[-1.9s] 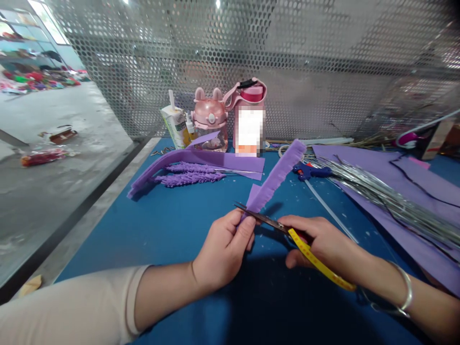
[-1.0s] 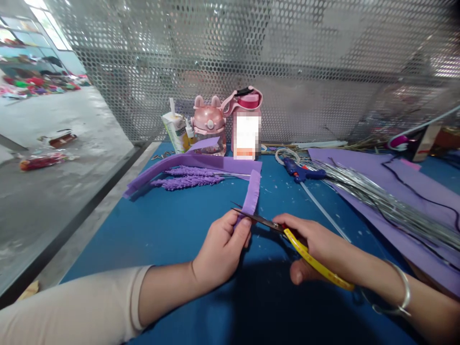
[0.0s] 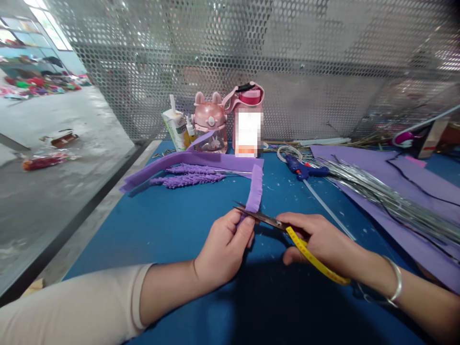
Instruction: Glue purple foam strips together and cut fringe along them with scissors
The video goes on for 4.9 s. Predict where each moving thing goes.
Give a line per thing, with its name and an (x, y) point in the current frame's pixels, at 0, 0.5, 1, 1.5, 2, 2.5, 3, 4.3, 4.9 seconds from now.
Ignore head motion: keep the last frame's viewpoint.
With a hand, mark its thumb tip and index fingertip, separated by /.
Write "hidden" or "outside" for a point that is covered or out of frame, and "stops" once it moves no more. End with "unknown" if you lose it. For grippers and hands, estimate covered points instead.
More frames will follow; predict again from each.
folded purple foam strip: (254, 195) (253, 198) (250, 201) stops
right hand: (278, 260)/(279, 236) (282, 237)/(275, 231) (285, 266)/(276, 220) (284, 281)/(272, 225) (292, 272)/(276, 227) (307, 278)/(284, 235) (288, 281)/(273, 233) (282, 264)/(274, 231) (291, 277)/(279, 229)

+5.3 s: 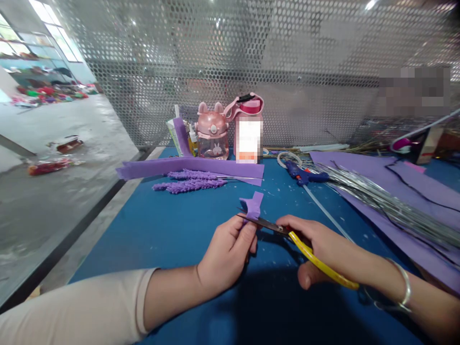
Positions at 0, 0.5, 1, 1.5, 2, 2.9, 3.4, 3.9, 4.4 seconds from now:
scissors with yellow and red handles: (283, 231) (284, 231) (283, 230) (284, 229) (283, 230) (283, 230) (276, 221) (274, 224) (275, 227)
left hand: (254, 222)/(255, 244) (255, 223)/(256, 245) (254, 223)/(259, 237) (251, 220)/(257, 234) (255, 223)/(258, 242) (256, 223)/(258, 241) (248, 217)/(256, 226) (251, 220)/(254, 240) (254, 223)/(255, 243)
right hand: (293, 286)/(276, 233) (284, 276)/(275, 239) (281, 266)/(276, 238) (295, 289)/(279, 235) (289, 284)/(275, 234) (282, 263)/(278, 239) (296, 283)/(270, 223) (280, 280)/(263, 223) (278, 281)/(262, 229)

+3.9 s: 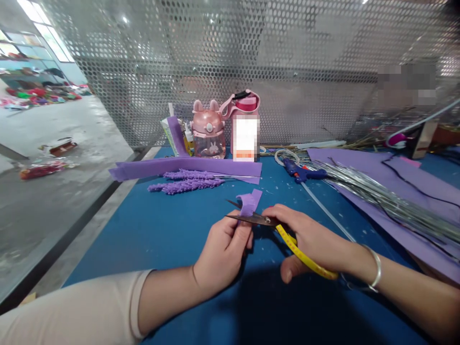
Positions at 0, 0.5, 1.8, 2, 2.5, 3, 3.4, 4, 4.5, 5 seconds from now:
left hand: (249, 218)/(252, 239) (252, 222)/(253, 243) (250, 222)/(256, 239) (251, 220)/(253, 245) (247, 217)/(254, 227) (250, 221)/(253, 239) (252, 222)/(254, 243) (251, 221)/(254, 243) (246, 217)/(249, 230) (249, 218)/(251, 237)
right hand: (279, 280)/(261, 222) (278, 281)/(261, 228) (280, 237)/(268, 235) (285, 238)/(271, 237) (281, 271)/(270, 225) (283, 286)/(263, 225) (278, 278)/(264, 233) (274, 264)/(269, 232) (282, 278)/(267, 220) (276, 275)/(263, 227)

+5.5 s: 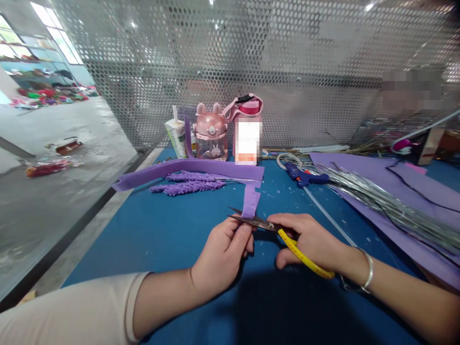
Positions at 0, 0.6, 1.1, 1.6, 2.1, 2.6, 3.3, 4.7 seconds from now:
left hand: (249, 222)/(252, 241) (251, 223)/(253, 240) (247, 218)/(253, 231) (249, 220)/(252, 236) (251, 221)/(253, 234) (249, 217)/(253, 234) (245, 218)/(250, 235) (248, 225)/(251, 245)
right hand: (273, 269)/(266, 234) (272, 259)/(268, 234) (284, 284)/(271, 228) (282, 284)/(267, 230) (279, 277)/(267, 227) (280, 283)/(266, 228) (281, 281)/(263, 226) (272, 264)/(267, 235)

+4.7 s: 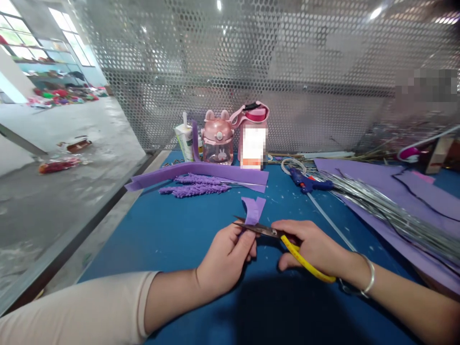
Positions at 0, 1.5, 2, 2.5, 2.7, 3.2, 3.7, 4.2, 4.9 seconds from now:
left hand: (253, 229)/(256, 248) (256, 228)/(259, 245) (256, 231)/(260, 250) (254, 226)/(259, 238) (255, 226)/(259, 239) (255, 226)/(260, 236) (250, 225)/(253, 243) (253, 230)/(256, 249) (255, 233)/(257, 252)
right hand: (276, 268)/(271, 239) (283, 291)/(268, 235) (283, 286)/(270, 242) (279, 261)/(287, 235) (277, 260)/(293, 242) (275, 257)/(285, 238) (278, 275)/(279, 230) (276, 273)/(277, 236) (273, 272)/(288, 237)

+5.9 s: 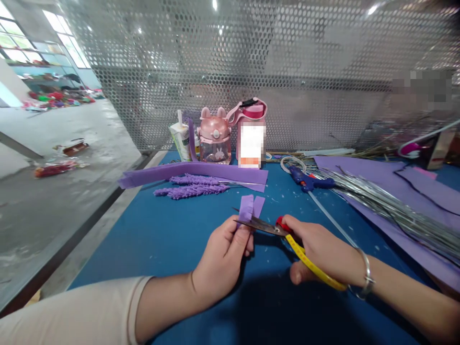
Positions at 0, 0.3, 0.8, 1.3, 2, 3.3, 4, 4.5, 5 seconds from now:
left hand: (248, 224)/(252, 243) (250, 228)/(253, 245) (253, 230)/(255, 249) (253, 232)/(256, 253) (258, 232)/(264, 241) (256, 229)/(261, 246) (256, 230)/(260, 253) (256, 230)/(261, 254) (252, 227)/(257, 246)
right hand: (284, 276)/(286, 237) (281, 280)/(284, 238) (279, 282)/(284, 240) (277, 279)/(292, 243) (278, 259)/(293, 239) (282, 279)/(291, 242) (276, 256)/(293, 245) (276, 249)/(292, 244) (289, 283)/(288, 239)

